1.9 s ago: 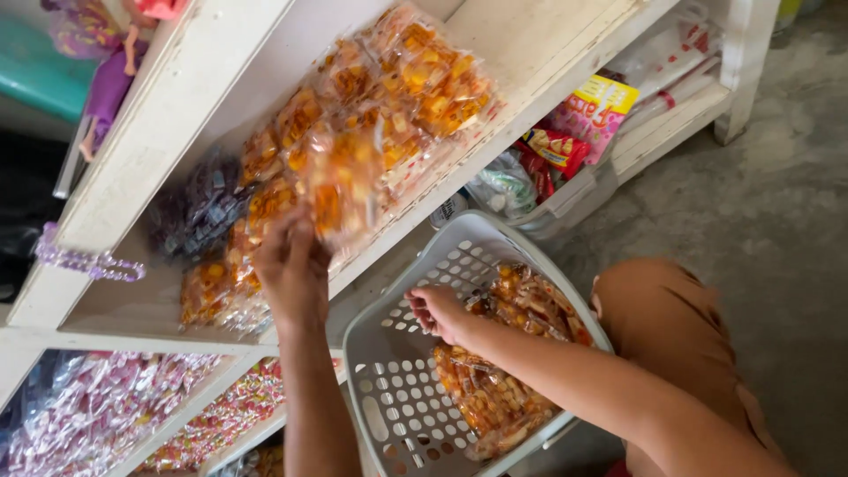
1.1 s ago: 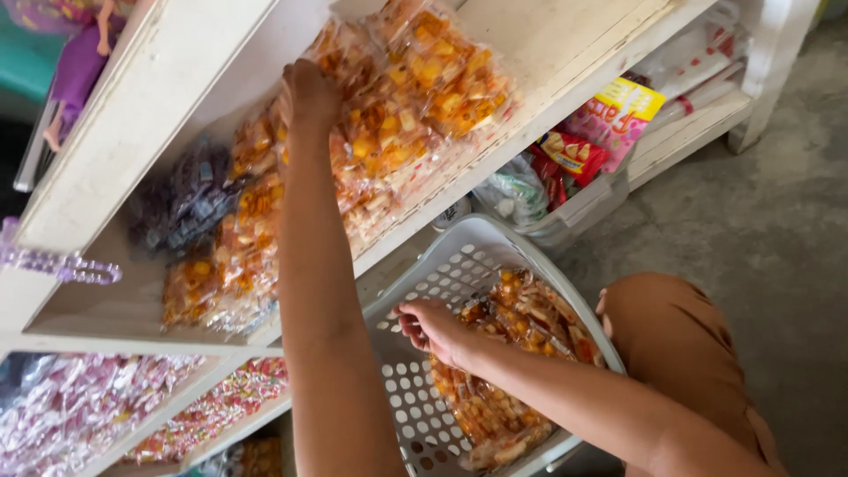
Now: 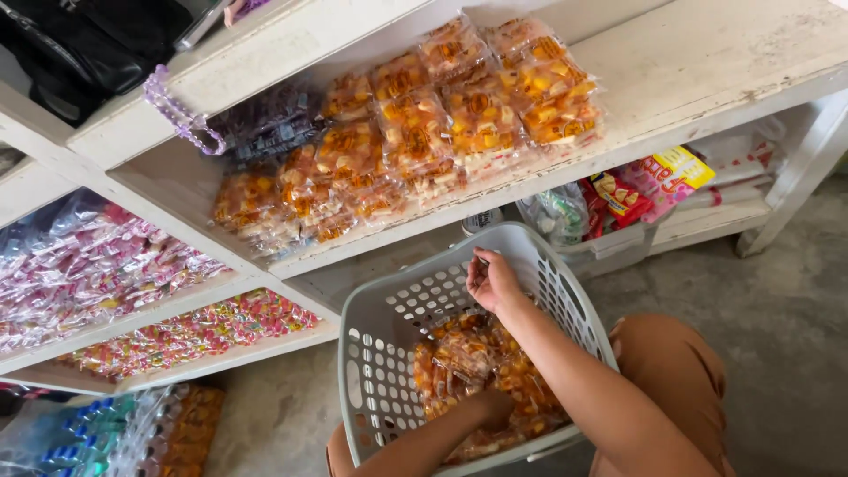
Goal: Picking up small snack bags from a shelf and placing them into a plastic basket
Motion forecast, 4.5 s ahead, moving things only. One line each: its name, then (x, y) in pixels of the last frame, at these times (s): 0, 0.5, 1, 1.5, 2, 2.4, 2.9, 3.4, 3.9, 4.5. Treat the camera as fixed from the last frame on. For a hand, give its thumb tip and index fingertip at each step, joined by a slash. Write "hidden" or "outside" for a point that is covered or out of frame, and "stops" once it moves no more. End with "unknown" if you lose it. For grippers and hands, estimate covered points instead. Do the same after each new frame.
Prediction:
clear bag of orange snacks: hidden (488, 344) (448, 327) (444, 308) (460, 308) (453, 296) (432, 306) (437, 316) (438, 314) (447, 316)
left hand: (497, 422)/(499, 421) (476, 347)/(477, 342) (422, 291)/(427, 294) (431, 295)/(428, 291) (434, 296)/(431, 294) (413, 284)/(423, 299) (414, 287)/(402, 279) (430, 292)/(423, 288) (414, 283)/(414, 282) (431, 287)/(437, 304)
right hand: (478, 253)/(478, 252) (446, 256)/(445, 261) (426, 296)/(425, 286) (426, 276)/(430, 276) (442, 267)/(448, 275) (446, 259)/(451, 264) (421, 274)/(424, 268) (411, 302)/(413, 292) (418, 282)/(424, 282) (426, 269)/(433, 284)

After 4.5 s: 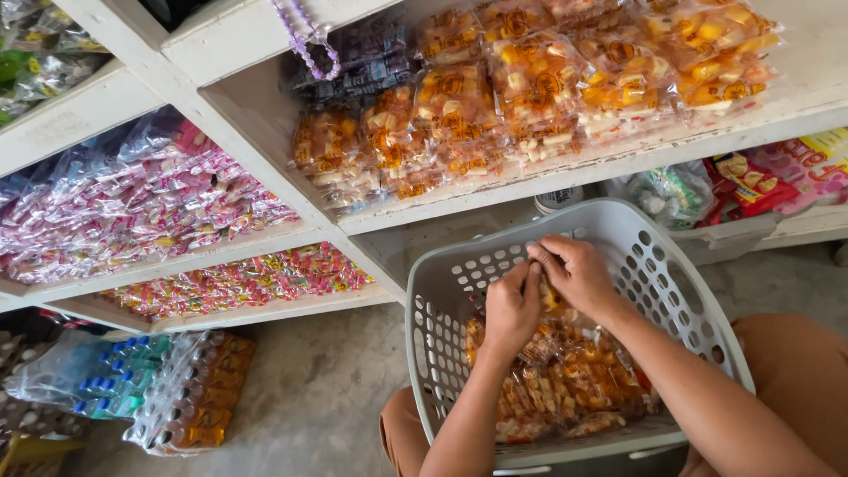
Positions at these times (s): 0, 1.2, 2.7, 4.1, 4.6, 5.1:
clear bag of orange snacks: (554, 301) (543, 244) (509, 237) hidden (654, 2) hidden
left hand: (540, 267)/(544, 287) (531, 266)/(518, 249) (517, 269)/(495, 256) (569, 286)/(563, 260) (569, 283)/(567, 269) (507, 282)/(500, 282)
right hand: (530, 247)/(534, 264) (524, 270)/(535, 252) (525, 266)/(525, 263) unknown

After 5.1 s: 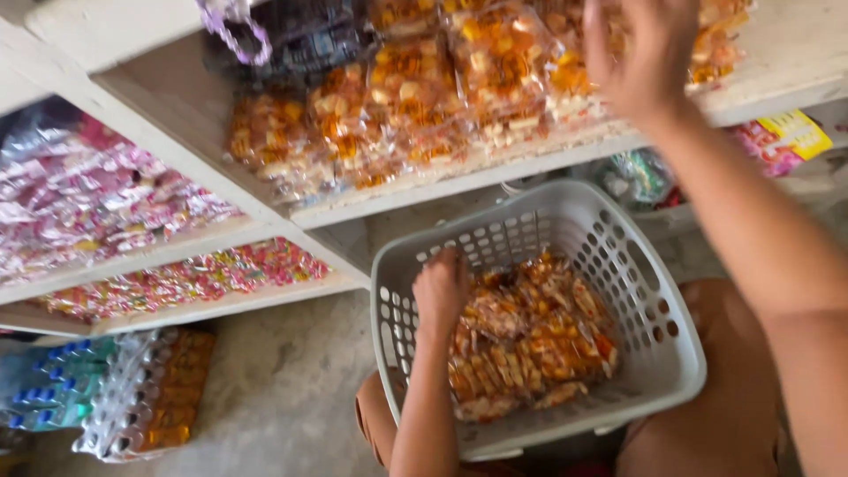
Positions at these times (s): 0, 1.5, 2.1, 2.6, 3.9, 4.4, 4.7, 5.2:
clear bag of orange snacks: hidden (505, 255) (492, 257) (518, 272) (488, 260) (486, 260) (478, 262) (490, 274)
left hand: (466, 263)/(458, 263) (485, 247)/(495, 258) (497, 253)/(487, 250) (520, 260)/(515, 270) (471, 250)/(469, 254) (460, 251)/(457, 257) (451, 251)/(446, 256) (485, 270)/(475, 261)

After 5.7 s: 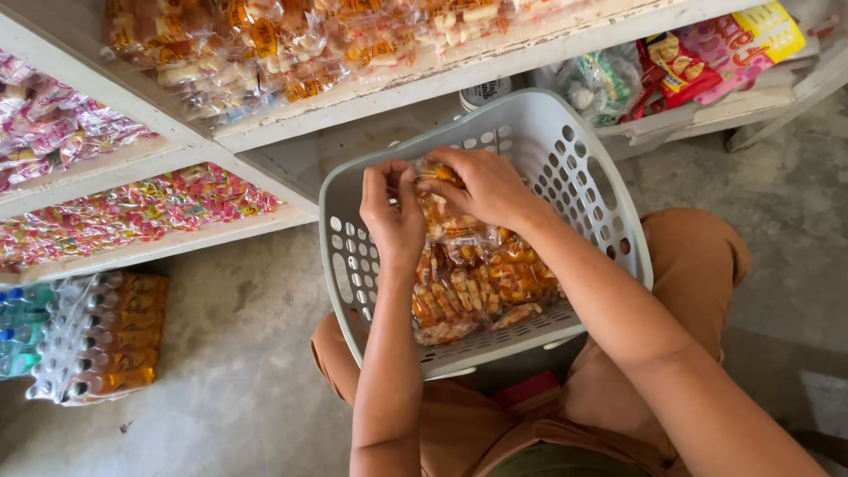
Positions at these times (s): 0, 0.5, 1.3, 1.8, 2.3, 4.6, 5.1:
clear bag of orange snacks: (444, 199) (416, 193) (419, 202) (439, 188) (436, 206) outside hidden
left hand: (412, 168)/(409, 169) (359, 168)/(366, 175) (416, 170)/(408, 191) (463, 195)/(423, 143) (407, 161)/(424, 174) (501, 194)/(537, 189) (552, 346)/(550, 280)
right hand: (427, 182)/(428, 167) (430, 181)/(436, 178) (433, 159)/(429, 164) (430, 161)/(431, 166) (411, 161)/(421, 168) outside (452, 176)/(442, 167)

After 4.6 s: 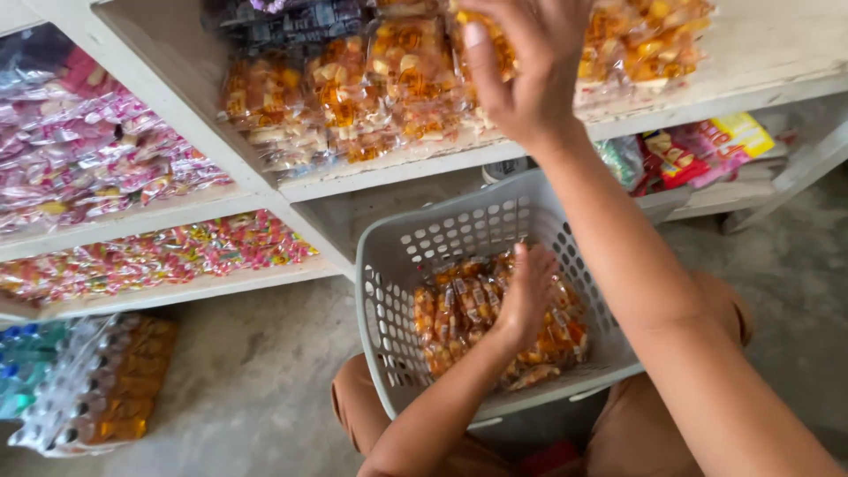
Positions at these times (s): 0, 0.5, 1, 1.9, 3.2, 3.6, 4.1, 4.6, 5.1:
clear bag of orange snacks: hidden hidden hidden (503, 301) (459, 249) (473, 251) (487, 255) stops
left hand: (517, 244)/(542, 245) (566, 357)/(559, 309) (627, 413)/(632, 407) (496, 292)/(499, 268) (447, 228)/(460, 236) (454, 230)/(453, 227) (468, 230)/(469, 236) (462, 242)/(465, 239) (443, 227)/(445, 245)
right hand: (467, 21)/(457, 8) (469, 234)/(461, 227) (485, 228)/(480, 223) (494, 230)/(493, 217) (464, 264)/(468, 265) (461, 231)/(467, 221) (481, 210)/(482, 216) (481, 225)/(476, 226) (492, 198)/(490, 213)

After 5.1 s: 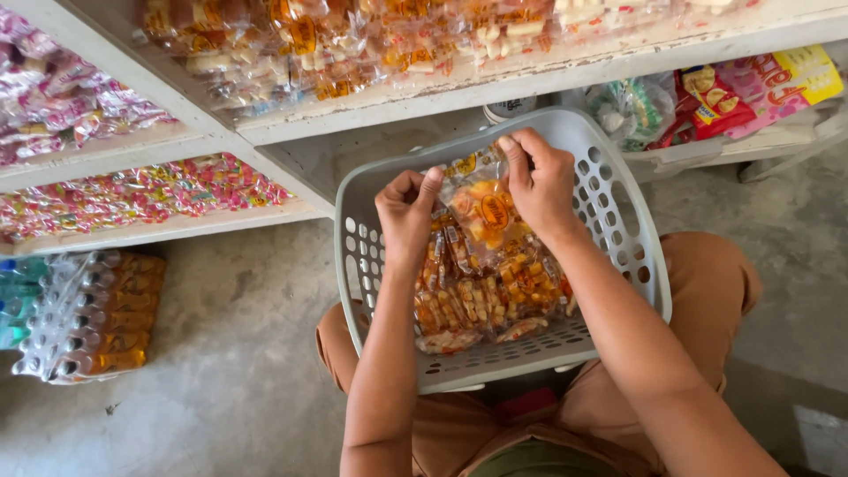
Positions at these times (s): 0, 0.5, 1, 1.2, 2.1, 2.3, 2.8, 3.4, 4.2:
clear bag of orange snacks: (482, 203) (473, 196) (450, 183) (465, 166) (480, 143) (477, 140) (480, 137) (477, 142) (484, 143)
left hand: (437, 170)/(439, 192) (435, 161)/(451, 175) (386, 161)/(413, 152) (462, 183)/(454, 168) (607, 337)/(649, 283) (606, 347)/(660, 288) (604, 325)/(650, 279) (584, 283)/(609, 210) (489, 169)/(474, 176)
right hand: (501, 135)/(497, 155) (484, 135)/(478, 160) (453, 204)/(465, 186) (471, 185)/(481, 165) (484, 158)/(496, 140) (484, 158)/(493, 141) (483, 157)/(496, 140) (483, 160)/(496, 139) (497, 127)/(508, 133)

